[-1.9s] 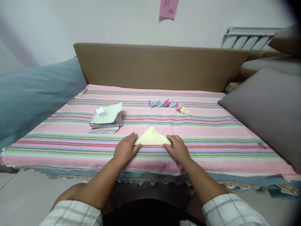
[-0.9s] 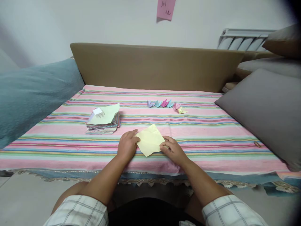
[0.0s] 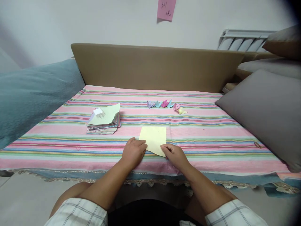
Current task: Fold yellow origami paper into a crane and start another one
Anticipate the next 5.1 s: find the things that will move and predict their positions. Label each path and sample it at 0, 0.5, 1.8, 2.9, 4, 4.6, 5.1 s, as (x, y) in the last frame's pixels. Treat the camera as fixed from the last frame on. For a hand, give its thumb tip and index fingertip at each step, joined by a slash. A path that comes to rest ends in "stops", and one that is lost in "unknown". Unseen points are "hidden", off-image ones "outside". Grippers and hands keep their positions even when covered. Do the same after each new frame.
yellow origami paper sheet: (153, 140) (152, 144) (148, 142) (148, 139) stops
left hand: (145, 149)/(148, 147) (141, 148)/(145, 149) (134, 147)/(132, 148) (134, 143)/(130, 144) (143, 149)/(149, 144) (155, 165)/(156, 147) (155, 164)/(156, 147)
right hand: (163, 146)/(160, 148) (160, 151)/(156, 146) (163, 147)/(162, 146) (163, 143)/(164, 147) (162, 141)/(167, 146) (161, 144)/(156, 141) (161, 144)/(156, 137)

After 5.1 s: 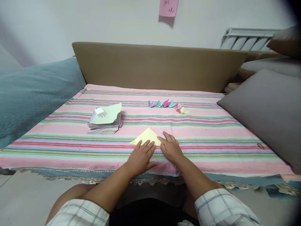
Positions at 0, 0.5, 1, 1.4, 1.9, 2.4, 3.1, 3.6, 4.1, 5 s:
left hand: (157, 164)/(157, 147) (156, 164)/(156, 149) (155, 162)/(157, 146) (157, 164)/(157, 147) (157, 164)/(157, 147) (157, 164)/(157, 146) (152, 164)/(147, 145) (141, 162)/(137, 145) (134, 155)/(127, 145) (154, 166)/(156, 149)
right hand: (162, 144)/(157, 137) (154, 151)/(148, 142) (154, 159)/(153, 144) (164, 152)/(164, 139) (172, 145)/(167, 140) (162, 150)/(157, 145) (163, 150)/(158, 146) (163, 150)/(158, 146) (163, 150)/(158, 146) (156, 157)/(149, 147)

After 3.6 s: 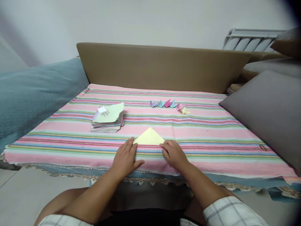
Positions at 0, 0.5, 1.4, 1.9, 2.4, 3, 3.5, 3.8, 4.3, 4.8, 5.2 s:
yellow origami paper sheet: (150, 137) (150, 138) (150, 136) (151, 137) (151, 137) (151, 138) (151, 144) (152, 144) (155, 138) (155, 140) (154, 144)
left hand: (142, 160)/(138, 144) (135, 154)/(129, 144) (155, 164)/(157, 148) (143, 156)/(140, 143) (138, 143)/(136, 136) (138, 143)/(139, 133) (135, 144)/(139, 146) (138, 144)/(141, 147) (152, 156)/(153, 147) (146, 148)/(150, 145) (145, 150)/(149, 148)
right hand: (164, 149)/(159, 145) (164, 149)/(159, 146) (157, 156)/(150, 146) (169, 149)/(165, 142) (165, 146)/(165, 139) (168, 147)/(163, 147) (168, 149)/(161, 149) (165, 145)/(161, 145) (167, 143)/(164, 144) (161, 154)/(159, 150) (165, 153)/(163, 144)

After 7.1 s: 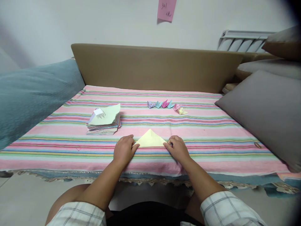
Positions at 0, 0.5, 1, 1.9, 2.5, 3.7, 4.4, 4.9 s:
yellow origami paper sheet: (150, 139) (151, 138) (151, 138) (151, 138) (151, 139) (151, 139) (151, 140) (151, 147)
left hand: (138, 144)/(135, 145) (156, 161)/(156, 146) (156, 162)/(156, 146) (156, 161)/(157, 146) (148, 160)/(147, 147) (137, 146)/(136, 140) (134, 146)/(137, 147) (139, 148)/(138, 145)
right hand: (165, 143)/(169, 147) (165, 144)/(169, 146) (163, 146)/(163, 144) (166, 148)/(162, 146) (166, 147)/(162, 147) (165, 147)/(165, 140) (169, 146)/(165, 146) (165, 147)/(164, 146)

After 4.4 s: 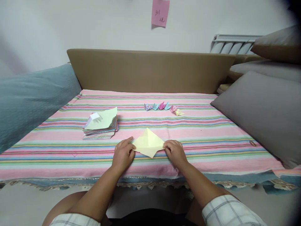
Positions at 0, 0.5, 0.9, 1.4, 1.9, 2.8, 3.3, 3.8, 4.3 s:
yellow origami paper sheet: (149, 143) (149, 150) (148, 150) (149, 150) (149, 149) (148, 141) (151, 141) (149, 146) (149, 146)
left hand: (132, 150)/(135, 150) (137, 151)/(136, 149) (134, 152)/(135, 146) (129, 151)/(135, 148) (139, 164)/(142, 149) (137, 149)/(139, 147) (137, 139)/(133, 142) (139, 141)/(137, 145) (143, 151)/(140, 138)
right hand: (167, 148)/(163, 149) (163, 149)/(162, 148) (162, 150)/(162, 147) (162, 150)/(161, 147) (164, 152)/(159, 148) (162, 146)/(158, 144) (165, 137)/(164, 134) (152, 152)/(149, 147) (152, 152)/(149, 146)

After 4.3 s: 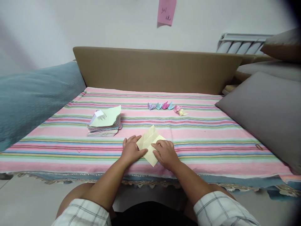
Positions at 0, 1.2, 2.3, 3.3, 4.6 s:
left hand: (146, 150)/(143, 137) (146, 148)/(144, 151) (149, 154)/(147, 150) (147, 151)/(146, 147) (147, 150)/(148, 144)
right hand: (154, 151)/(151, 145) (152, 147)/(150, 140) (150, 152)/(148, 146) (160, 143)/(159, 138) (158, 151)/(152, 145)

